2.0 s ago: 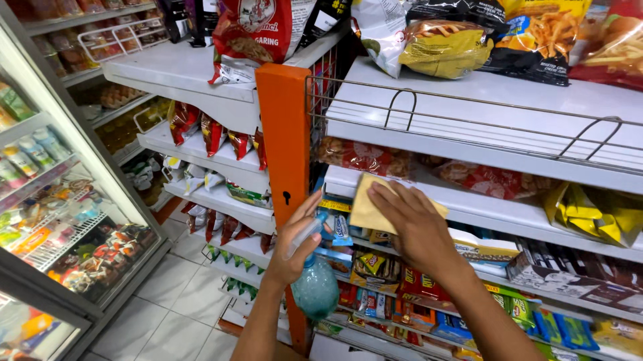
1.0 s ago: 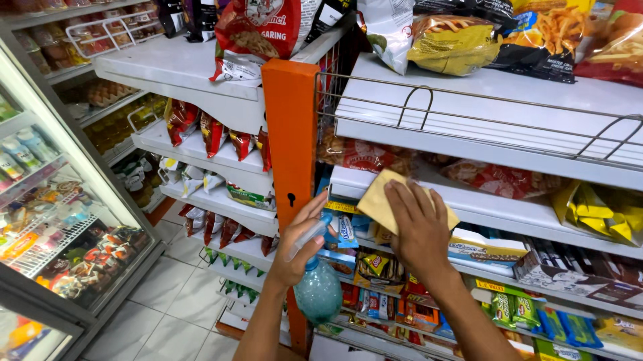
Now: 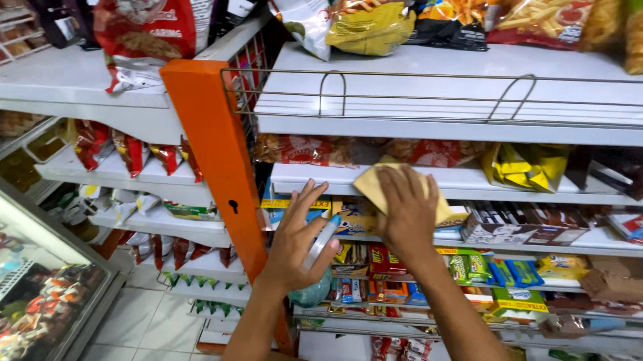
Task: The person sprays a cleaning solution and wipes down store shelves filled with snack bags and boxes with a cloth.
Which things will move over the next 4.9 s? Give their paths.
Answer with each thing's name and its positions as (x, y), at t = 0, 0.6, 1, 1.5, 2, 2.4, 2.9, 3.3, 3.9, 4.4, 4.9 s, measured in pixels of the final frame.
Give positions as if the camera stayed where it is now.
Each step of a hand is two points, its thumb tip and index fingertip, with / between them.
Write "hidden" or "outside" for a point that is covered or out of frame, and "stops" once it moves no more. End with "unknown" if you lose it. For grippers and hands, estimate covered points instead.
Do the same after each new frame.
blue spray bottle: (312, 275) (339, 267) (337, 268) (293, 276) (328, 277) (384, 278) (458, 279) (507, 283) (555, 275) (580, 280) (620, 287)
yellow cleaning cloth: (398, 191) (414, 198) (462, 203) (325, 196) (361, 200) (414, 205) (491, 211) (547, 217) (621, 226) outside outside
left hand: (331, 241)/(328, 232) (356, 226)/(353, 217) (348, 234)/(350, 225) (286, 239)/(293, 228) (334, 244)/(330, 235) (399, 247)/(390, 239) (476, 251)/(471, 240) (529, 257)/(525, 244) (574, 245)/(561, 235) (592, 251)/(583, 239) (638, 260)/(627, 251)
right hand: (387, 211)/(384, 171) (409, 215)/(401, 178) (452, 230)/(448, 186) (314, 219)/(291, 192) (353, 226)/(327, 196) (420, 236)/(398, 202) (495, 240)/(476, 206) (550, 248)/(532, 211) (631, 255)/(614, 215) (638, 240)/outside outside

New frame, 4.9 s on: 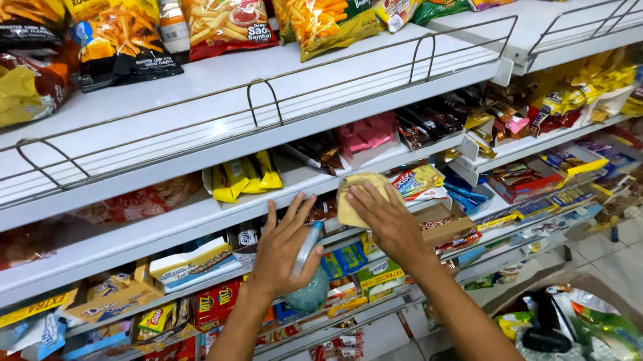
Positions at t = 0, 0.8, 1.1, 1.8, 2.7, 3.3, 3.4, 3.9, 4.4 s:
blue spray bottle: (307, 281) (376, 255) (396, 238) (372, 248) (273, 291) (197, 326) (173, 338) outside outside
yellow cleaning cloth: (366, 200) (471, 178) (439, 162) (440, 161) (334, 199) (241, 234) (215, 245) (6, 322) (28, 306)
left hand: (318, 245)/(312, 238) (389, 227)/(382, 219) (404, 214)/(397, 202) (380, 222)/(374, 213) (285, 259)/(280, 254) (204, 290)/(202, 280) (178, 301)/(179, 289) outside outside
right hand: (378, 223)/(352, 193) (475, 206)/(471, 169) (443, 186)/(439, 153) (438, 183)/(439, 152) (338, 225)/(330, 190) (253, 262)/(235, 225) (229, 272)/(208, 237) (7, 353)/outside (60, 320)/outside

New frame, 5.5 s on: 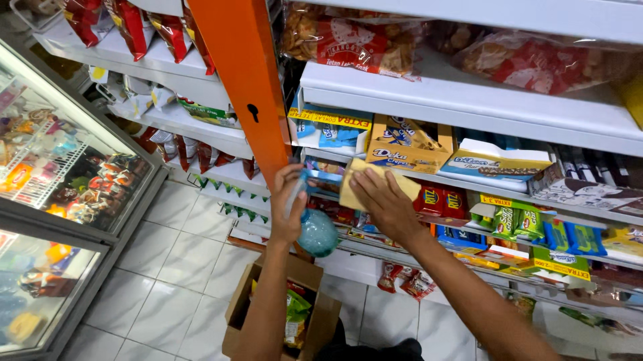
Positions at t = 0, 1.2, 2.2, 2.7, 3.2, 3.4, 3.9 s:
blue spray bottle: (313, 226) (320, 235) (395, 260) (407, 329) (393, 319) (391, 287) (392, 243)
yellow cleaning cloth: (376, 187) (348, 181) (490, 269) (460, 275) (452, 286) (493, 268) (468, 209)
left hand: (303, 192)/(311, 185) (313, 208)/(317, 198) (405, 239)/(407, 226) (415, 289)/(431, 289) (405, 266)/(420, 261) (405, 254)/(416, 247) (419, 225)/(410, 213)
right hand: (372, 203)/(352, 181) (332, 199)/(319, 171) (501, 263)/(496, 254) (466, 273)/(469, 258) (452, 287)/(448, 264) (493, 260)/(498, 241) (451, 221)/(465, 203)

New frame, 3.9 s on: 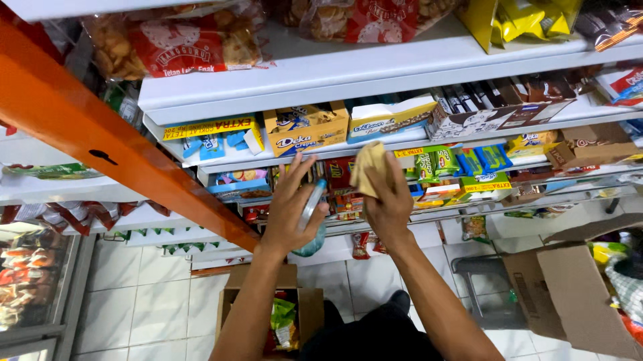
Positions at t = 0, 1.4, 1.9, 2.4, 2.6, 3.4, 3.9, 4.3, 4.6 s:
blue spray bottle: (309, 230) (388, 220) (455, 211) (493, 205) (500, 203) (582, 177) (600, 173) (608, 171) (607, 170)
yellow cleaning cloth: (373, 168) (444, 164) (492, 163) (529, 153) (600, 140) outside outside outside outside
left hand: (328, 203)/(320, 192) (410, 203)/(393, 192) (474, 199)/(463, 172) (513, 196)/(497, 173) (523, 198)/(507, 181) (606, 179)/(591, 152) (624, 176)/(602, 155) (630, 172)/(612, 150) (628, 172)/(612, 152)
right hand: (363, 184)/(367, 165) (447, 185)/(443, 155) (495, 178)/(495, 152) (530, 171)/(535, 142) (580, 155)/(606, 130) (629, 153)/outside (639, 146)/outside outside (633, 151)/outside

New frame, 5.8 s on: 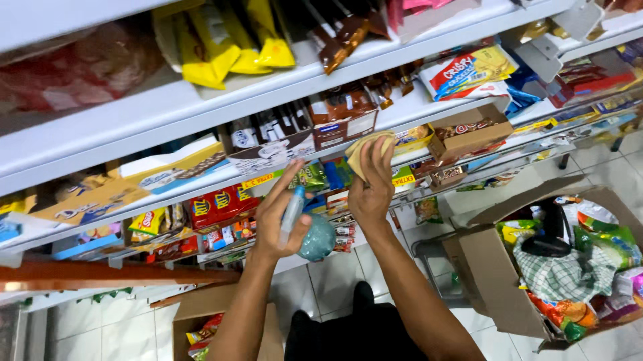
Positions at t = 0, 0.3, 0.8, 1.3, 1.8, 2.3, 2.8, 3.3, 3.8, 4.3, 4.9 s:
blue spray bottle: (311, 233) (240, 261) (112, 321) outside outside outside outside outside outside outside (369, 355)
yellow cleaning cloth: (370, 154) (324, 170) (232, 200) (96, 238) outside (278, 328) (372, 341) (454, 343) (475, 329) (379, 346) (390, 335)
left hand: (310, 213)/(307, 197) (236, 240)/(240, 223) (89, 299)/(109, 279) outside/(14, 317) outside (218, 354)/(241, 317) (354, 345)/(367, 318) outside/(442, 339) (463, 333)/(455, 306) outside/(350, 347) (386, 343)/(372, 311)
right hand: (362, 170)/(365, 143) (315, 184)/(317, 157) (221, 212)/(223, 185) (105, 253)/(78, 227) (26, 319)/outside (273, 315)/(281, 313) (377, 327)/(373, 320) (452, 331)/(447, 323) (458, 311)/(448, 290) (389, 323)/(391, 304) (381, 336)/(379, 314)

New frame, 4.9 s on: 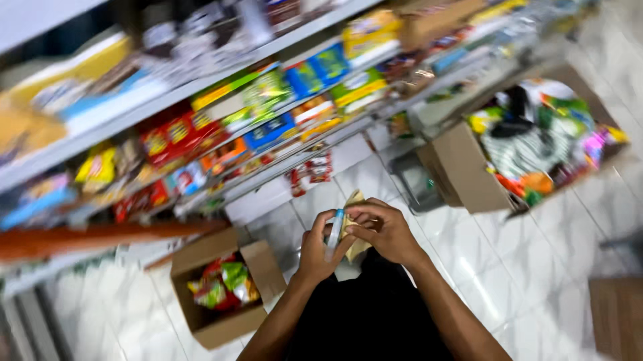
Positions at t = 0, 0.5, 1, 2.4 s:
blue spray bottle: (340, 251) (422, 203) (559, 168) outside
yellow cleaning cloth: (357, 229) (469, 197) (588, 155) (604, 69)
left hand: (354, 237)/(339, 213) (437, 190)/(434, 175) (570, 162)/(565, 140) outside/(636, 33)
right hand: (348, 230)/(344, 212) (505, 189)/(510, 179) (588, 155)/(588, 128) (598, 79)/(614, 63)

